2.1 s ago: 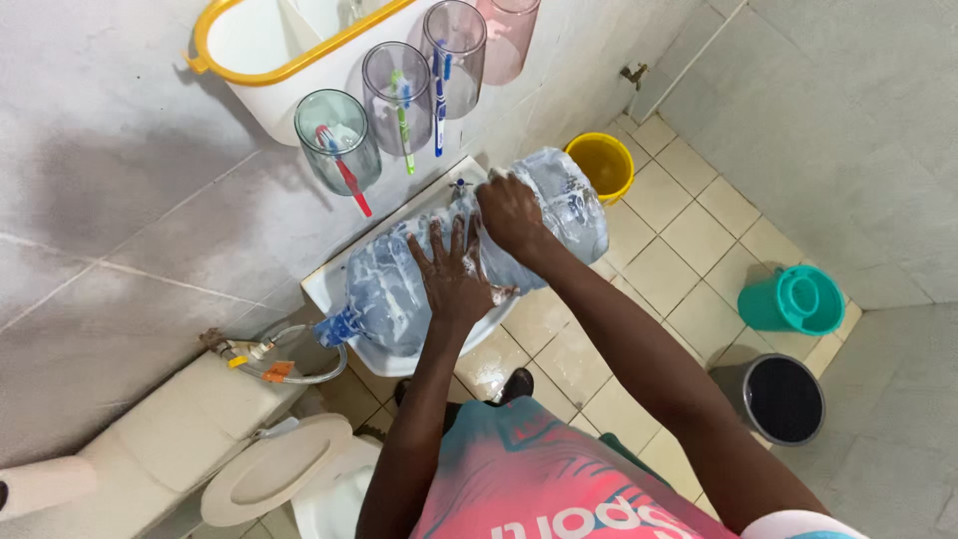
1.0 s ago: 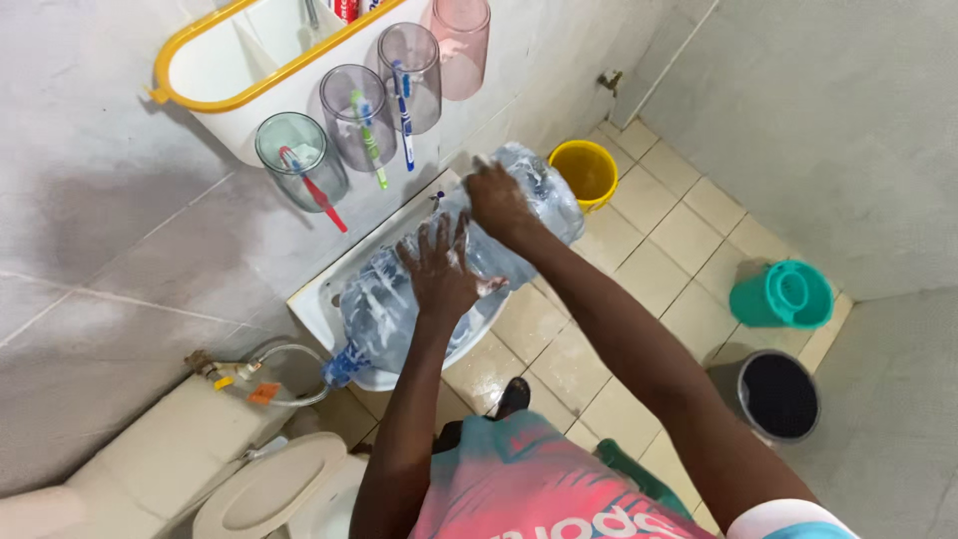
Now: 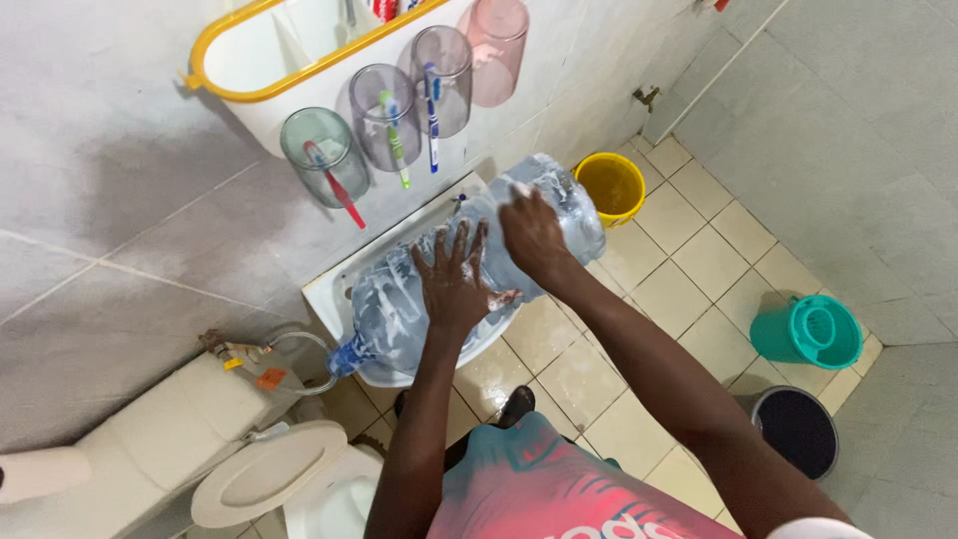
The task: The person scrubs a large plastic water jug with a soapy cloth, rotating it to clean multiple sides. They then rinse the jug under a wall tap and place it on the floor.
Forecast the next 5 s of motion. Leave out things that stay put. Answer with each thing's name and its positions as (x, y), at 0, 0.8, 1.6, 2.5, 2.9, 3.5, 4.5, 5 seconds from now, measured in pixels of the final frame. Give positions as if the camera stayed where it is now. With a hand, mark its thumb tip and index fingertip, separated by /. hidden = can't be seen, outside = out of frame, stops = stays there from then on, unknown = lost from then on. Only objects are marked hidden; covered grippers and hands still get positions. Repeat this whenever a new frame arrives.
large clear blue plastic water jug: (472, 269) (467, 273) (491, 248) stops
soapy pink cloth: (519, 192) (498, 178) (506, 254) (467, 228) (492, 279) (503, 271) (461, 203) (526, 318)
left hand: (517, 294)/(482, 224) (506, 295)/(469, 229) (457, 270)/(436, 242) (456, 277)/(441, 247) (464, 285)/(435, 240) (458, 272)/(440, 243) (469, 282)/(438, 247) (447, 275)/(437, 244)
right hand: (511, 224)/(509, 213) (491, 211)/(478, 190) (503, 293)/(485, 261) (453, 263)/(449, 227) (499, 324)/(478, 286) (495, 298)/(485, 269) (455, 230)/(455, 226) (516, 318)/(517, 311)

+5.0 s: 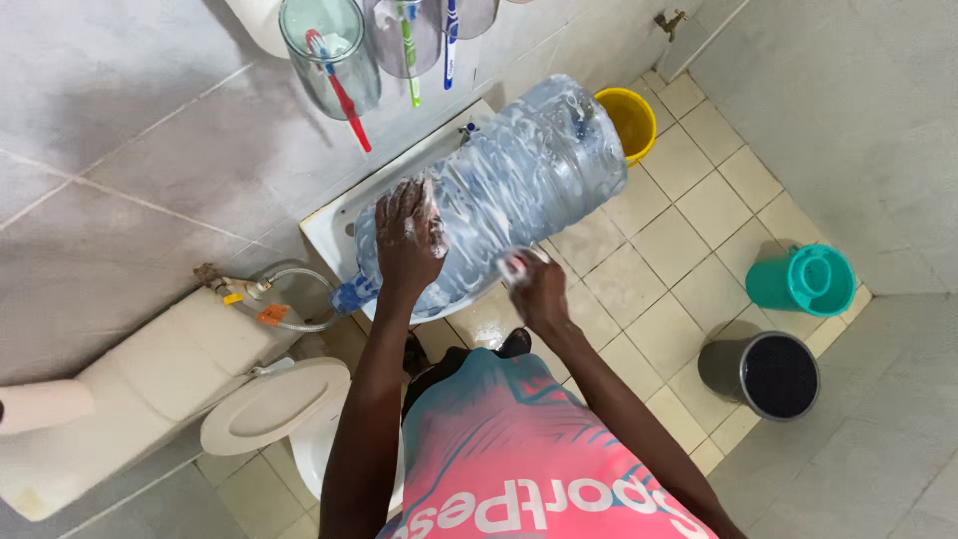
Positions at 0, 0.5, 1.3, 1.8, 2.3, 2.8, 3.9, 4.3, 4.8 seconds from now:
large clear blue plastic water jug: (485, 198) (487, 194) (486, 193) (504, 185) (483, 192) stops
soapy pink cloth: (518, 266) (464, 213) (506, 271) (556, 273) (539, 252) (474, 176) (523, 232) (523, 233) (518, 217)
left hand: (435, 219)/(424, 184) (434, 222)/(424, 190) (438, 212)/(422, 179) (444, 206)/(429, 177) (449, 210)/(435, 178) (442, 206)/(434, 175) (488, 236)/(444, 172) (492, 233)/(455, 170) (490, 217)/(451, 162)
right hand: (507, 265)/(509, 259) (460, 232)/(454, 197) (504, 281)/(505, 265) (564, 280)/(570, 262) (532, 260)/(520, 238) (466, 203)/(465, 176) (514, 252)/(512, 237) (510, 240)/(516, 217) (504, 232)/(510, 210)

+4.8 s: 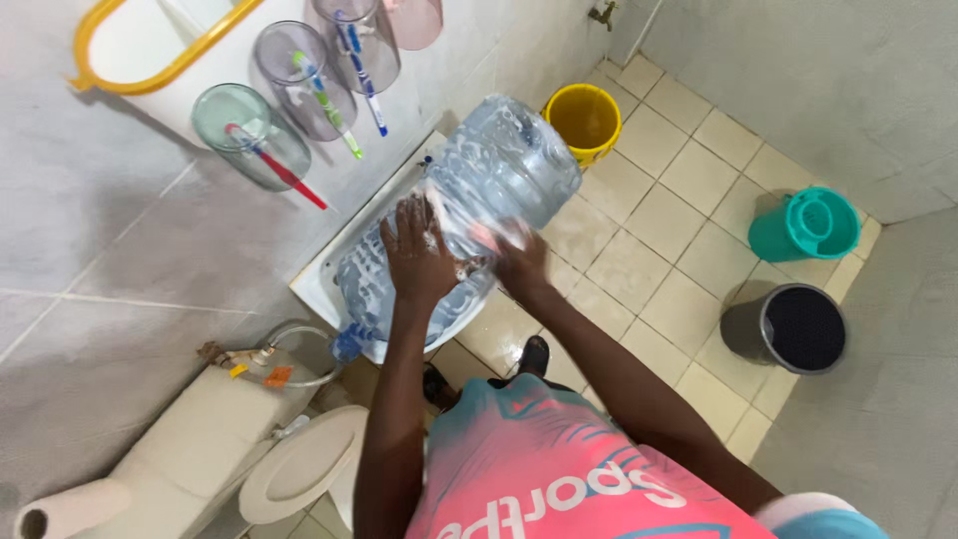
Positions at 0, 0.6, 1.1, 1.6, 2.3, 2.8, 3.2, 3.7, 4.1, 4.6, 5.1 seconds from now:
large clear blue plastic water jug: (455, 219) (445, 217) (452, 222) (460, 221) (460, 222) (459, 228) (452, 230) (436, 228) (434, 229) (439, 233) (448, 222)
soapy pink cloth: (498, 235) (451, 162) (507, 225) (555, 243) (508, 183) (541, 206) (453, 126) (524, 183) (486, 108) (475, 111) (511, 156)
left hand: (471, 240)/(422, 197) (443, 225)/(420, 189) (490, 248)/(430, 187) (502, 246)/(436, 187) (508, 230)/(454, 167) (499, 257)/(458, 189) (509, 248)/(453, 190) (512, 219)/(456, 161) (511, 213)/(448, 163) (476, 199)/(452, 161) (515, 208)/(457, 162)
right hand: (488, 252)/(488, 230) (458, 191)/(448, 165) (508, 243)/(509, 222) (546, 249)/(548, 235) (512, 191)/(507, 172) (534, 225)/(523, 200) (454, 169)/(449, 141) (524, 204)/(519, 183) (454, 145)/(453, 113) (459, 151)/(458, 128) (518, 189)/(501, 153)

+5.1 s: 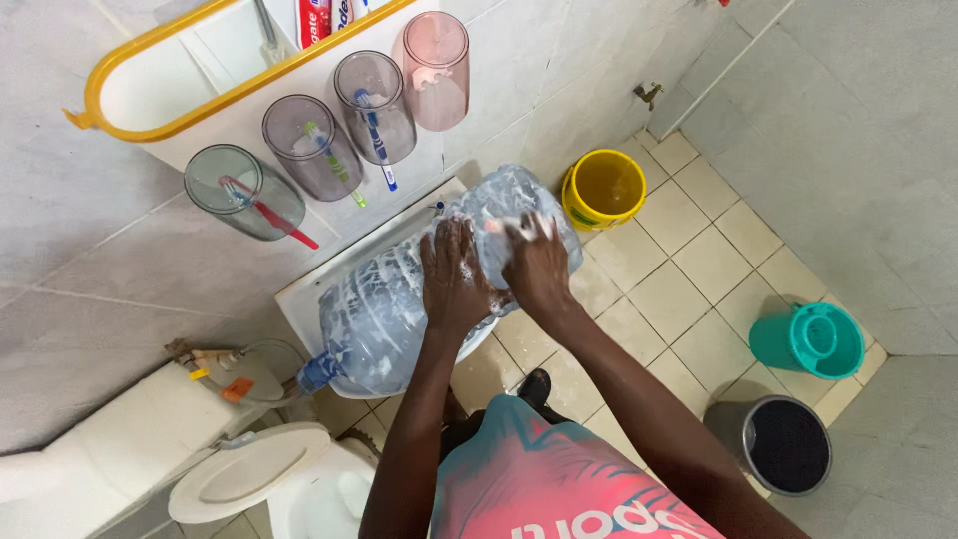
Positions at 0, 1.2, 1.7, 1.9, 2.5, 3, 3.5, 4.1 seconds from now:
large clear blue plastic water jug: (443, 280) (445, 279) (453, 278) (452, 273) (469, 274) (453, 270) (465, 272) (457, 275)
soapy pink cloth: (516, 228) (495, 181) (542, 196) (559, 253) (577, 271) (589, 232) (579, 195) (456, 313)
left hand: (511, 278)/(463, 224) (520, 281)/(473, 221) (525, 284)/(473, 221) (527, 282)/(475, 217) (504, 293)/(461, 249) (350, 360)/(332, 330) (391, 376)/(354, 317) (454, 334)/(398, 275)
right hand: (518, 260)/(507, 223) (495, 216)/(487, 187) (539, 221)/(528, 202) (563, 275)/(548, 255) (577, 289)/(572, 272) (561, 249)/(583, 207) (568, 200)/(572, 174) (466, 335)/(454, 309)

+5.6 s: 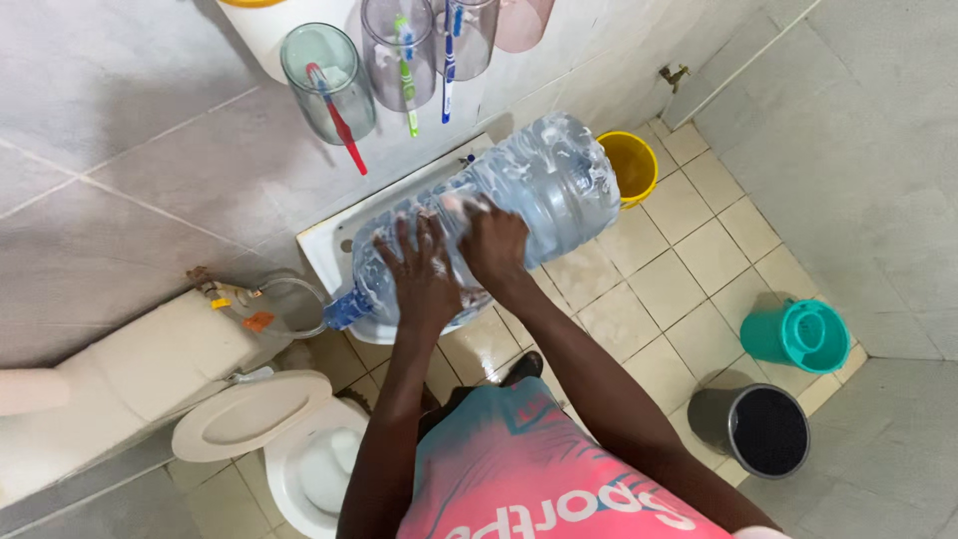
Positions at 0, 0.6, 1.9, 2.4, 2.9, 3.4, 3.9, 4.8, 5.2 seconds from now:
soapy pink cloth: (467, 207) (541, 270) (559, 306) (508, 192) (519, 212) (570, 289) (546, 205) (512, 151) (588, 263)
left hand: (444, 256)/(429, 214) (497, 279)/(456, 201) (515, 261)/(472, 194) (505, 267)/(474, 192) (492, 237)/(483, 188) (521, 268)/(469, 188) (514, 270)/(467, 190) (517, 268)/(473, 186) (530, 271)/(483, 188)
right hand: (473, 237)/(472, 208) (528, 278)/(529, 262) (552, 307)/(546, 295) (509, 217)/(507, 183) (521, 232)/(511, 204) (557, 294)/(550, 280) (550, 228)/(535, 192) (507, 174)/(507, 154) (586, 272)/(576, 249)

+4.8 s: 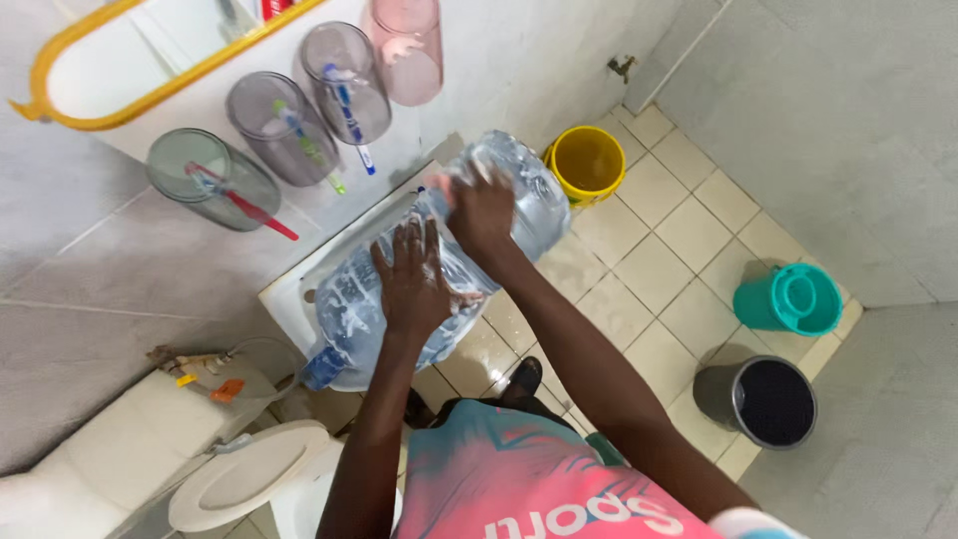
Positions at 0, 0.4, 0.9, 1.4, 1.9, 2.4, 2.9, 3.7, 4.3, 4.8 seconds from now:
large clear blue plastic water jug: (437, 259) (450, 259) (441, 259) (442, 257) (442, 252) (454, 253) (451, 253) (456, 254) (448, 254) (454, 249)
soapy pink cloth: (463, 180) (550, 280) (467, 146) (478, 158) (501, 195) (532, 219) (518, 183) (499, 222) (487, 258) (527, 176)
left hand: (483, 293)/(427, 221) (494, 295)/(436, 222) (510, 276)/(455, 207) (511, 268)/(456, 201) (512, 268)/(454, 202) (471, 252)/(464, 203) (469, 247)/(456, 204) (467, 241)/(461, 201) (450, 311)/(412, 260) (405, 304)/(381, 268)
right hand: (461, 202)/(458, 183) (550, 287)/(535, 268) (453, 159)/(459, 157) (469, 170)/(469, 156) (505, 226)/(488, 187) (506, 257)/(517, 209) (500, 225)/(496, 183) (503, 266)/(494, 230) (470, 272)/(463, 266) (521, 204)/(519, 192)

